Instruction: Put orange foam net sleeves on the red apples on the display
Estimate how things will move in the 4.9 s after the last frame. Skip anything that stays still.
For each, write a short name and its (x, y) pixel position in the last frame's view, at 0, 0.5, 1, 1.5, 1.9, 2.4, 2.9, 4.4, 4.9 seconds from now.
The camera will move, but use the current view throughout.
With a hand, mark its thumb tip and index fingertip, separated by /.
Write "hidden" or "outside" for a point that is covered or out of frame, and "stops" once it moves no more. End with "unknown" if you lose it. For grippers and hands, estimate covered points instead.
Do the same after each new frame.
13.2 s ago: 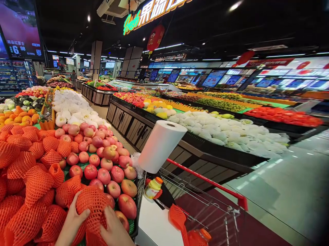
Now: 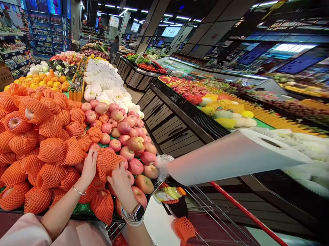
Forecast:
red apple: (105, 162) (111, 166) (117, 175) (114, 178) (111, 176) (106, 170) (90, 154) hidden hidden
orange foam net sleeve: (107, 163) (112, 166) (118, 176) (116, 180) (112, 178) (107, 172) (90, 154) hidden hidden
left hand: (97, 151)/(99, 154) (101, 156)/(101, 158) (107, 155)/(109, 153) (102, 159)/(105, 162) (97, 156)/(102, 154) (95, 168)/(100, 161) (85, 167)/(73, 148) unknown

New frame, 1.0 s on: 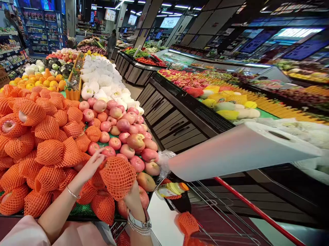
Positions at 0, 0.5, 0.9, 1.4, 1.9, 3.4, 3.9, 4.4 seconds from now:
red apple: (117, 176) (113, 180) (110, 178) (105, 172) (87, 156) hidden hidden hidden
orange foam net sleeve: (118, 177) (115, 182) (111, 180) (105, 173) (87, 156) hidden hidden hidden
left hand: (105, 156)/(107, 153) (101, 160)/(103, 162) (95, 158)/(100, 155) (92, 171)/(98, 162) (81, 170)/(69, 150) unknown
right hand: (115, 179)/(118, 169) (114, 182)/(113, 179) (110, 183)/(114, 171) (118, 188)/(127, 158) (97, 161)/(84, 155) outside (148, 242)/outside (200, 236)/outside

